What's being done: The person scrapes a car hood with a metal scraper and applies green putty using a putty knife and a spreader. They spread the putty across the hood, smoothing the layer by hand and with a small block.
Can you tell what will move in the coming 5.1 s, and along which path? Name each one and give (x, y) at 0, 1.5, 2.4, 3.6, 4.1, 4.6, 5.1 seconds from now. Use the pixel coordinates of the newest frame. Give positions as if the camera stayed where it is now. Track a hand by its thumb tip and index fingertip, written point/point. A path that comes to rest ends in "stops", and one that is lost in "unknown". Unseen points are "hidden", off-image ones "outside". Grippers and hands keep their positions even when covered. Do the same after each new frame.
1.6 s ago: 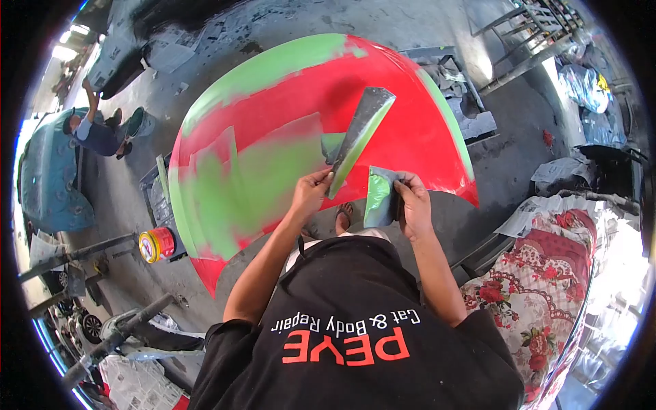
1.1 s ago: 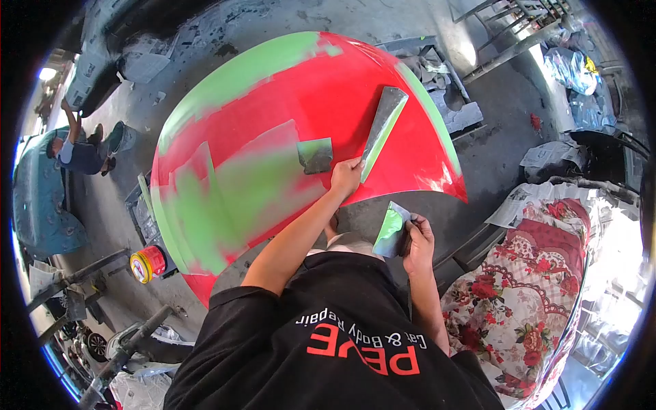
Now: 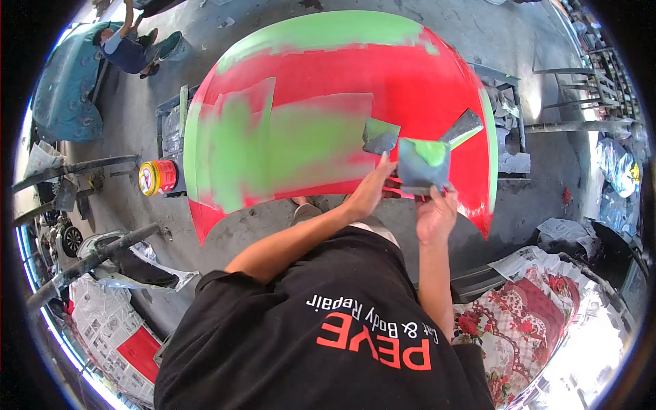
large square metal putty knife: (423, 166) (209, 201) (187, 201) (255, 166) (226, 171) (238, 183) (242, 176)
small metal putty spreader: (380, 136) (269, 89) (268, 165) (263, 183) (342, 91) (350, 102) (352, 189)
left hand: (395, 165)/(408, 171) (196, 212)/(203, 200) (175, 210)/(183, 200) (244, 181)/(245, 163) (211, 185)/(212, 174) (220, 191)/(218, 178) (224, 180)/(232, 171)
right hand: (435, 188)/(444, 179) (281, 97)/(272, 86) (276, 172)/(273, 163) (277, 204)/(271, 170) (347, 99)/(343, 83) (358, 111)/(352, 100) (351, 198)/(352, 178)

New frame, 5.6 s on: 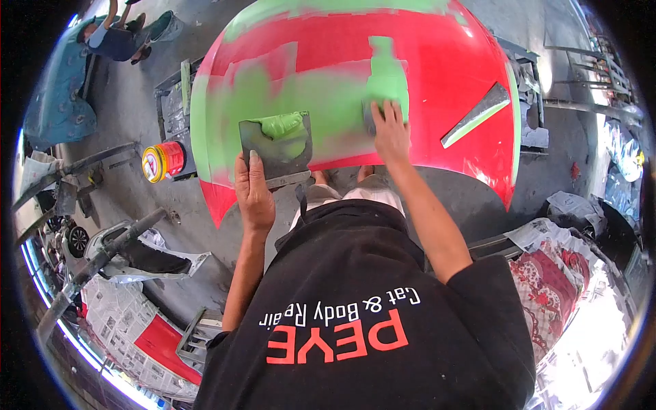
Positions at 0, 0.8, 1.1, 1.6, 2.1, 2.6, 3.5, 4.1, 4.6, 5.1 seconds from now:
large square metal putty knife: (277, 150) (300, 138) (251, 133) (253, 165) (260, 156) (272, 150) (272, 157) (281, 156) (271, 160) (245, 168)
small metal putty spreader: (377, 116) (328, 152) (354, 69) (360, 65) (369, 162) (318, 129) (384, 46) (395, 128) (360, 120) (343, 96)
left hand: (256, 160)/(258, 147) (289, 149)/(287, 132) (235, 149)/(236, 138) (235, 176)/(237, 166) (241, 162)/(247, 154) (250, 157)/(257, 147) (251, 166)/(253, 155) (261, 160)/(264, 152) (249, 164)/(256, 155) (224, 174)/(230, 163)
right hand: (385, 126)/(375, 103) (337, 166)/(317, 140) (360, 79)/(354, 62) (368, 74)/(360, 59) (376, 176)/(367, 153) (336, 140)/(318, 106) (387, 50)/(389, 41) (400, 138)/(400, 119) (365, 128)/(364, 108) (350, 107)/(342, 86)

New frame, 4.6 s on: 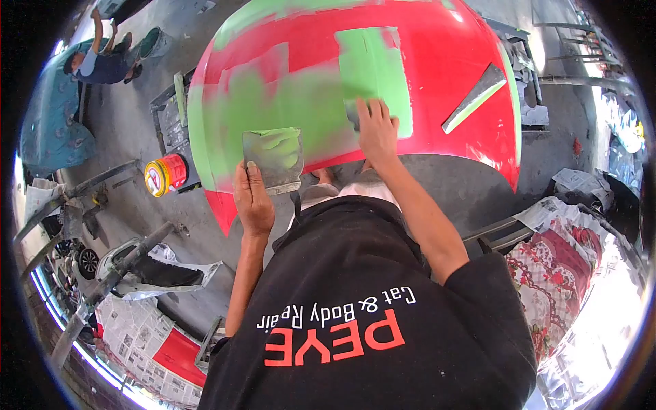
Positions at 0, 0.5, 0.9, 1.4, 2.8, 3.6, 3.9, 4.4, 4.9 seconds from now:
large square metal putty knife: (273, 161) (247, 172) (256, 161) (275, 166) (238, 190) (257, 158) (283, 165) (268, 156) (339, 167)
small metal putty spreader: (359, 114) (339, 91) (352, 147) (329, 157) (325, 46) (347, 144) (299, 152) (378, 117) (388, 121)
left hand: (252, 167)/(257, 158) (227, 180)/(232, 168) (233, 163)/(243, 153) (245, 162)/(254, 145) (227, 198)/(223, 186) (235, 157)/(244, 148) (258, 155)/(272, 137) (232, 153)/(245, 133) (305, 165)/(310, 142)
right hand: (364, 121)/(362, 101) (348, 102)/(337, 81) (354, 167)/(350, 138) (341, 156)/(314, 136) (331, 55)/(322, 42) (350, 166)/(342, 138) (330, 179)/(293, 142) (402, 106)/(380, 103) (395, 112)/(389, 117)

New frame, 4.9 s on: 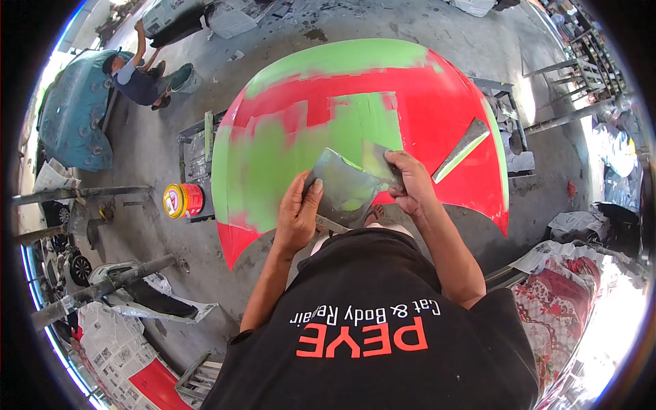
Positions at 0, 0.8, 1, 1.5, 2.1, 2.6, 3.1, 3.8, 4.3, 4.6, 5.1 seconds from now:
large square metal putty knife: (342, 190) (390, 191) (382, 187) (390, 190) (424, 201) (418, 189) (395, 185) (425, 168) (432, 185) (437, 184) (417, 182)
small metal putty spreader: (382, 164) (422, 179) (448, 169) (431, 167) (450, 204) (456, 173) (441, 173) (461, 184) (478, 177) (465, 171) (476, 199)
left hand: (318, 185)/(323, 171) (384, 205)/(374, 174) (372, 190)/(366, 165) (363, 179)/(365, 156) (415, 186)/(420, 167) (394, 168)/(407, 162) (413, 187)/(417, 196) (419, 168)/(413, 151) (419, 168)/(420, 155) (424, 167)/(427, 151) (401, 155)/(411, 153)
right hand: (387, 156)/(383, 161) (433, 176)/(424, 172) (459, 181)/(451, 170) (443, 185)/(434, 167) (454, 181)/(441, 178) (470, 166)/(464, 164) (456, 166)/(452, 164) (475, 180)/(469, 178) (482, 197)/(485, 184) (470, 195)/(467, 176) (489, 187)/(490, 178)

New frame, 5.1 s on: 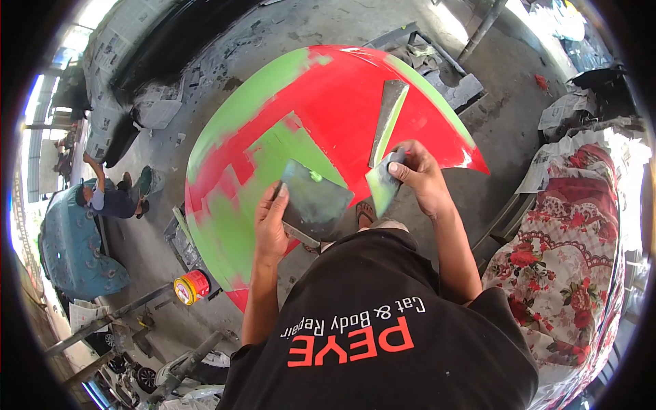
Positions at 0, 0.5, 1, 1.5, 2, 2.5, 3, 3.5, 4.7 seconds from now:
long flexible metal scraper blade: (388, 121) (388, 121) (388, 121) (388, 118) (386, 116) (374, 117) (296, 153) (320, 106) (332, 124)
large square metal putty knife: (313, 203) (327, 179) (398, 157) (446, 125) (440, 126) stops
small metal putty spreader: (384, 182) (376, 171) (400, 152) (448, 122) (442, 124) stops
left hand: (281, 191)/(294, 180) (299, 169)/(311, 161) (367, 170)/(351, 169) (383, 165)/(366, 152) (380, 161)/(368, 150) (357, 165)/(355, 159) (266, 180)/(267, 174) (287, 163)/(278, 149) (284, 159)/(279, 151)
right hand: (392, 161)/(394, 149) (384, 171)/(380, 170) (403, 167)/(407, 159) (447, 131)/(450, 132) (437, 136)/(453, 144) (398, 115)/(399, 85) (337, 126)/(333, 124) (353, 124)/(358, 122) (367, 150)/(372, 148)

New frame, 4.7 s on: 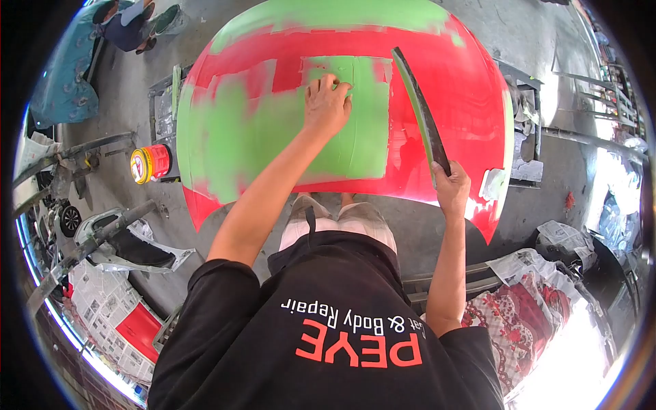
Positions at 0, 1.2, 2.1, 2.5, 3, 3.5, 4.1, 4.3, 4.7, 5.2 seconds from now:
long flexible metal scraper blade: (423, 111) (424, 126) (343, 142) (312, 142) (315, 132) (321, 89) (351, 57) (353, 56) (350, 73) (342, 116)
left hand: (344, 100)/(346, 88) (252, 118)/(252, 104) (189, 180)/(183, 166) (183, 172)/(182, 168) (177, 176)/(170, 178) (290, 97)/(288, 78) (316, 59)/(318, 55) (315, 58)/(318, 53) (315, 75)/(317, 69) (312, 120)/(315, 113)
right hand: (435, 165)/(438, 164) (429, 179)/(430, 179) (344, 198)/(347, 193) (311, 198)/(315, 192) (331, 190)/(336, 183) (386, 104)/(373, 92) (402, 67)/(386, 57) (401, 66)/(384, 55) (401, 84)/(386, 73) (399, 132)/(382, 115)

